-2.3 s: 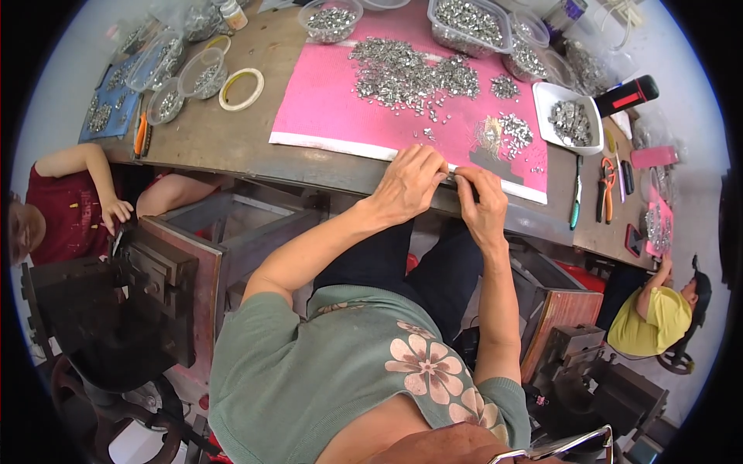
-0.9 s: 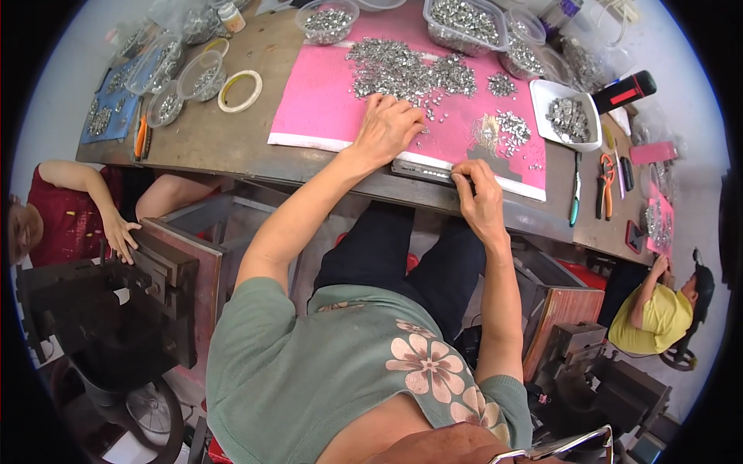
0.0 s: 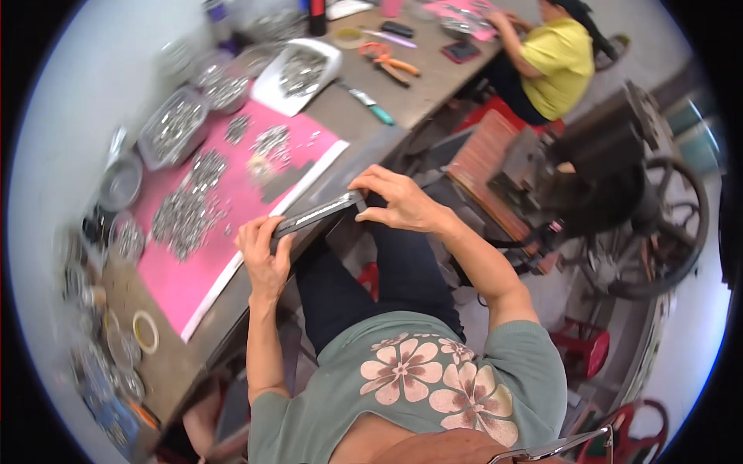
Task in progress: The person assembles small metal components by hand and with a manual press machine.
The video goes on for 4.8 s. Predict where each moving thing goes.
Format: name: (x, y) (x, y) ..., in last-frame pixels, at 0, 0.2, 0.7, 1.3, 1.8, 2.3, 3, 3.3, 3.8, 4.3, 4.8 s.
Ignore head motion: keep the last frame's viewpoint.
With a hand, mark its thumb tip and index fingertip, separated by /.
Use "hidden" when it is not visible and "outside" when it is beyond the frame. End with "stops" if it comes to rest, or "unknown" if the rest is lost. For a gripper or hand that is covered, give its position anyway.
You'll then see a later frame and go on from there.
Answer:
long hinged metal jig: (318, 215) (448, 176) (534, 177) (538, 178) (546, 182) (545, 181) (533, 173) (541, 179) (506, 178) (303, 227) (271, 223)
large dark press handwheel: (642, 227) (642, 227) (642, 227) (662, 236) (657, 241) (657, 242) (657, 243) (652, 242) (649, 233) stops
left hand: (292, 234)/(283, 219) (414, 178)/(416, 157) (529, 152)/(536, 145) (528, 217)/(529, 164) (533, 212)/(537, 167) (536, 206)/(540, 162) (522, 149)/(533, 133) (526, 175)/(539, 157) (485, 184)/(485, 169) (302, 237)/(289, 229) (278, 233)/(267, 219)
right hand: (365, 219)/(355, 189) (475, 207)/(486, 182) (509, 199)/(533, 202) (634, 294)/(636, 300) (696, 251)/(693, 259) (671, 277)/(671, 282) (691, 257)/(709, 259) (701, 246)/(715, 242) (546, 215)/(558, 188) (347, 197)/(326, 186) (313, 217)/(299, 188)

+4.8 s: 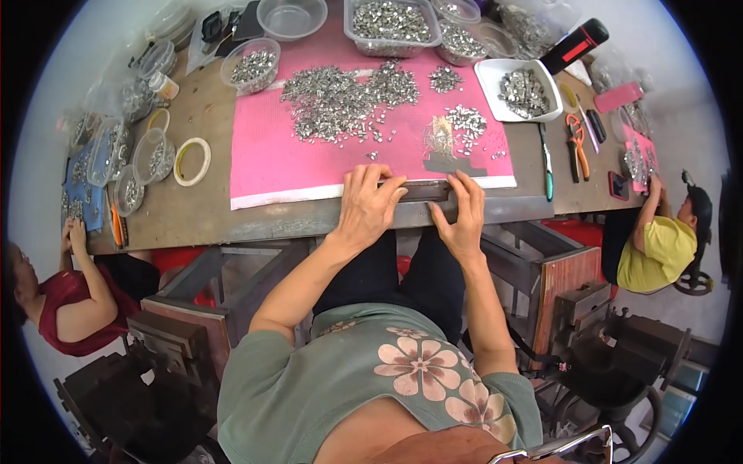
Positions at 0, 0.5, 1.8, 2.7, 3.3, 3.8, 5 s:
left hand: (402, 194)/(405, 176) (390, 206)/(392, 191) (394, 200)/(382, 171) (454, 146)/(456, 138) (449, 152)/(452, 146) (483, 152)/(483, 149) (416, 179)/(418, 176)
right hand: (434, 205)/(450, 177) (430, 198)/(448, 172) (522, 118)/(526, 107) (471, 157)/(471, 149) (485, 161)/(484, 156) (499, 171)/(500, 160) (465, 153)/(472, 153)

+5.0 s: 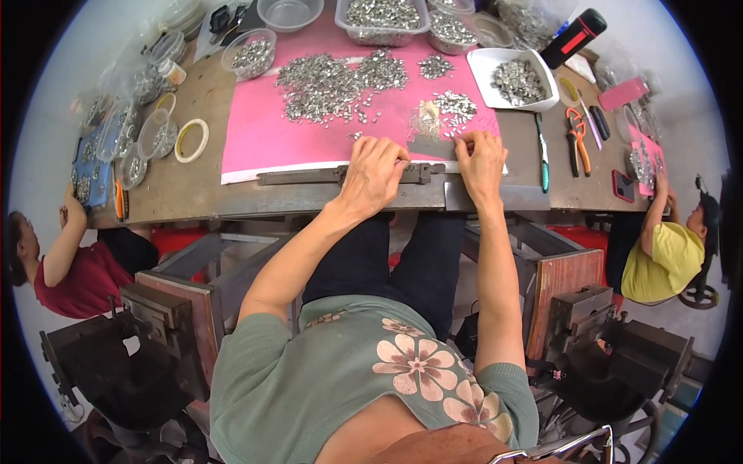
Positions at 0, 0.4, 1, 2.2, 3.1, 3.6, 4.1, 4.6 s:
left hand: (401, 162)/(402, 158) (405, 172)/(404, 167) (398, 166)/(406, 154) (412, 170)/(410, 154) (406, 169)/(409, 155) (388, 161)/(398, 143) (408, 168)/(408, 147) (396, 160)/(399, 142)
right hand: (456, 141)/(464, 141) (460, 140)/(466, 142) (421, 169)/(423, 166) (468, 158)/(475, 134) (469, 152)/(475, 153) (419, 169)/(422, 165) (448, 159)/(448, 154) (465, 150)/(467, 147)

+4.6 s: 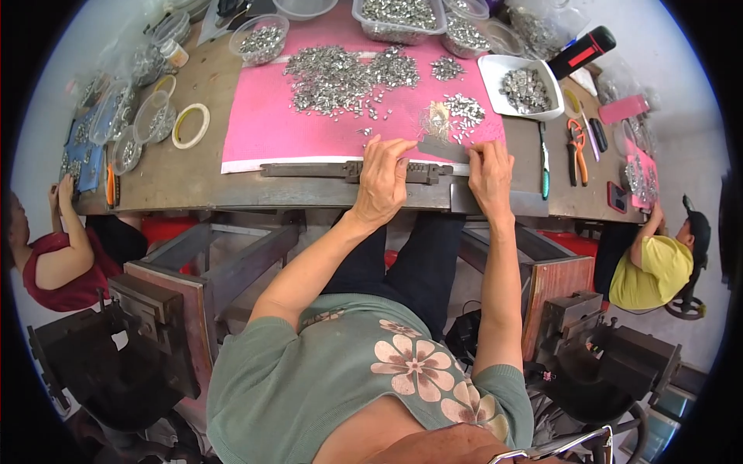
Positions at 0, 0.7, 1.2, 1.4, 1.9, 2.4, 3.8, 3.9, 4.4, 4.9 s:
left hand: (406, 159)/(410, 142) (378, 148)/(387, 137) (336, 126)/(329, 101) (324, 117)/(323, 110) (343, 120)/(336, 118) (329, 124)/(324, 122) (332, 119)/(328, 117) (332, 115)/(327, 114) (337, 116)/(335, 113) (381, 167)/(378, 161)
right hand: (471, 153)/(473, 151) (421, 172)/(421, 165) (417, 162)/(417, 153) (391, 131)/(388, 125) (364, 115)/(367, 112) (412, 140)/(412, 136) (375, 131)/(374, 126) (358, 118)/(358, 114) (351, 114)/(353, 110) (403, 159)/(406, 152)

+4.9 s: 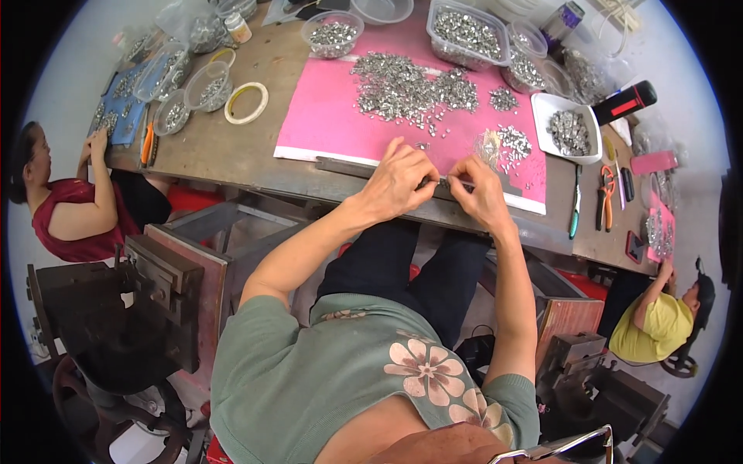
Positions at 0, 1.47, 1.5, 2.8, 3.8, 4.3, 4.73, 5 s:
long hinged metal jig: (441, 189) (441, 189) (441, 189) (441, 189) (445, 189) (441, 188) (457, 193) (458, 193)
left hand: (430, 182)/(429, 176) (387, 153)/(382, 149) (388, 154)/(382, 150) (405, 163)/(406, 160) (421, 159)/(420, 154) (396, 121)/(393, 119) (448, 186)/(447, 181) (451, 190)/(450, 185)
right hand: (452, 178)/(455, 172) (443, 153)/(447, 152) (443, 154)/(448, 152) (453, 192)/(455, 187) (478, 191)/(477, 184) stops

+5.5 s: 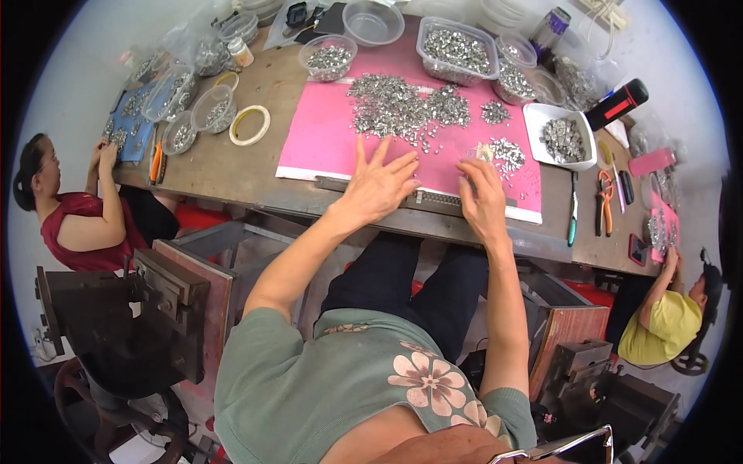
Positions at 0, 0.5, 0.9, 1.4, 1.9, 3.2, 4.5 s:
left hand: (414, 184)/(414, 159) (435, 192)/(425, 153) (420, 206)/(415, 176) (422, 154)/(423, 148) (428, 156)/(425, 151) (427, 203)/(427, 194) (428, 187)/(430, 181)
right hand: (463, 179)/(462, 167) (437, 173)/(429, 152) (465, 183)/(455, 170) (445, 169)/(441, 162) (446, 172)/(450, 169) (454, 164)/(455, 158) (450, 187)/(447, 181)

